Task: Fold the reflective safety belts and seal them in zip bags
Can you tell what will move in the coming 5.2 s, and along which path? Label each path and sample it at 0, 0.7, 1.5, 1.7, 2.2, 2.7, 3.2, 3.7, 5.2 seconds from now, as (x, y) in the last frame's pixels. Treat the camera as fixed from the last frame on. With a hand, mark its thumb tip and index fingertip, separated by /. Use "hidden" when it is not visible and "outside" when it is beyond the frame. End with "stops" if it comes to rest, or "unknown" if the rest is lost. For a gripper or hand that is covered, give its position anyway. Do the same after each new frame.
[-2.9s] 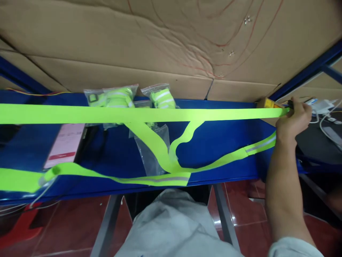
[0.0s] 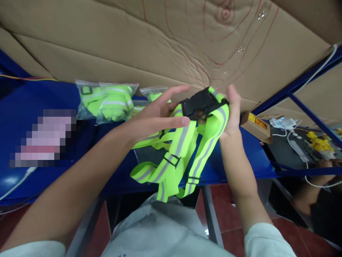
neon green reflective safety belt: (184, 139) (185, 133) (182, 133) (184, 130) (180, 137) (188, 121) (184, 128) (185, 124) (183, 114)
left hand: (191, 124)/(193, 89) (207, 92)/(203, 94) (199, 117)/(199, 106) (201, 119)/(203, 108) (197, 117)/(201, 105) (204, 117)/(205, 113) (207, 122)/(202, 133) (205, 123)/(210, 124) (197, 118)/(200, 116)
right hand: (226, 83)/(199, 104) (220, 58)/(196, 82) (196, 78)/(195, 91) (204, 73)/(205, 89) (185, 94)/(184, 89) (198, 73)/(200, 85) (201, 72)/(194, 90) (189, 81)/(191, 79) (184, 81)/(189, 80)

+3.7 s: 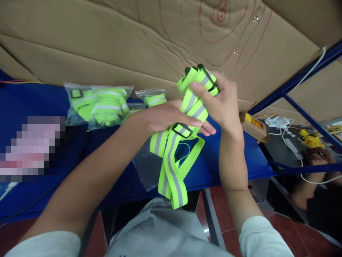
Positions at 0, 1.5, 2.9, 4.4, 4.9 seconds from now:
neon green reflective safety belt: (184, 128) (182, 117) (247, 88) (182, 129) (184, 121)
left hand: (205, 127)/(211, 128) (197, 122)/(199, 119) (182, 112)/(183, 102) (205, 134)/(213, 133) (201, 124)/(205, 121)
right hand: (188, 83)/(190, 81) (183, 84)/(188, 83) (292, 58)/(281, 67) (193, 83)/(189, 91) (182, 106)/(183, 88)

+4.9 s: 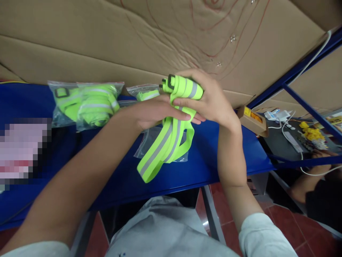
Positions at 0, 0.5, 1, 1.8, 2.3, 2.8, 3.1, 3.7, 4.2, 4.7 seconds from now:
neon green reflective safety belt: (176, 118) (194, 91) (208, 85) (208, 84) (190, 94) (185, 105) (183, 108) (185, 118) (190, 112) (205, 94)
left hand: (195, 121)/(200, 118) (201, 111)/(202, 100) (188, 94)/(187, 100) (192, 109)/(196, 84) (197, 116)/(200, 104) (193, 125)/(194, 115) (193, 117)/(193, 109) (199, 128)/(196, 116) (198, 129)/(201, 121) (202, 126)/(203, 119)
right hand: (173, 101)/(174, 81) (194, 69)/(200, 67) (216, 62)/(223, 60) (214, 59)/(221, 61) (187, 69)/(194, 76) (193, 68)/(193, 73) (182, 83)/(175, 73) (182, 122)/(178, 113) (185, 102)/(185, 88) (208, 72)/(195, 82)

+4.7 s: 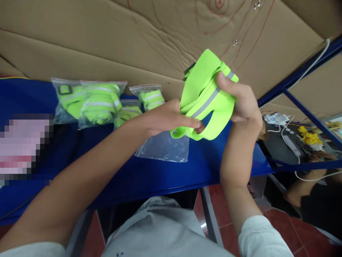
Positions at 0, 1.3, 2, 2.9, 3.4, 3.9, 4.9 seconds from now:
neon green reflective safety belt: (207, 96) (189, 100) (187, 97) (169, 121) (153, 113) (102, 167) (127, 160)
clear zip bag with red seal: (163, 147) (163, 147) (163, 147) (163, 147) (163, 147) (173, 150) (172, 170)
left hand: (204, 127)/(204, 120) (195, 124)/(192, 124) (193, 123)/(194, 112) (168, 104)/(160, 103) (150, 96)/(145, 104) (86, 157)/(111, 152) unknown
right hand: (212, 75)/(198, 84) (190, 69)/(185, 78) (169, 92)/(176, 81) (165, 118)/(167, 113) (154, 132)/(166, 111) (156, 174)/(169, 160) (143, 179)/(142, 183)

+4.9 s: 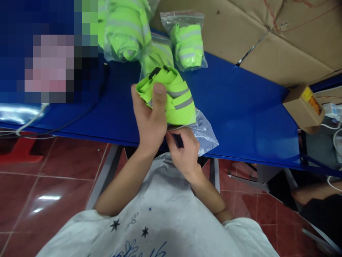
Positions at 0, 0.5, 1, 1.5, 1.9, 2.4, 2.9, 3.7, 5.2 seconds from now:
neon green reflective safety belt: (158, 104) (169, 105) (177, 101) (199, 92) (208, 87) (215, 85) (214, 84) (205, 103) (177, 101)
clear zip bag with red seal: (199, 133) (180, 146) (189, 148) (194, 139) (192, 137) (174, 122) (177, 124) (179, 133) (173, 107)
right hand: (168, 133)/(166, 137) (181, 144)/(185, 118) (168, 121)/(175, 79) (189, 98)/(199, 81) (201, 91)/(215, 73) (210, 84)/(225, 78) (210, 90)/(226, 84) (207, 116)/(214, 94) (210, 131)/(195, 128)

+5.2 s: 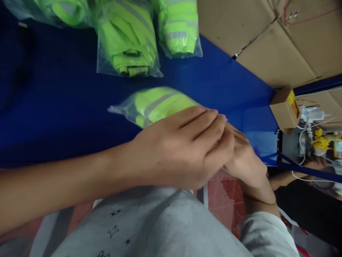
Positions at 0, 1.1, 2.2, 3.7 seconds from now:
neon green reflective safety belt: (163, 107) (168, 127) (171, 116) (174, 127)
clear zip bag with red seal: (158, 111) (172, 120) (176, 102) (178, 116)
left hand: (221, 143)/(230, 133) (190, 124)/(193, 81) (186, 54)/(198, 78) (190, 73)/(200, 87)
right hand: (206, 146)/(188, 143) (227, 103)/(219, 104) (217, 99)/(211, 100) (207, 107)/(209, 112)

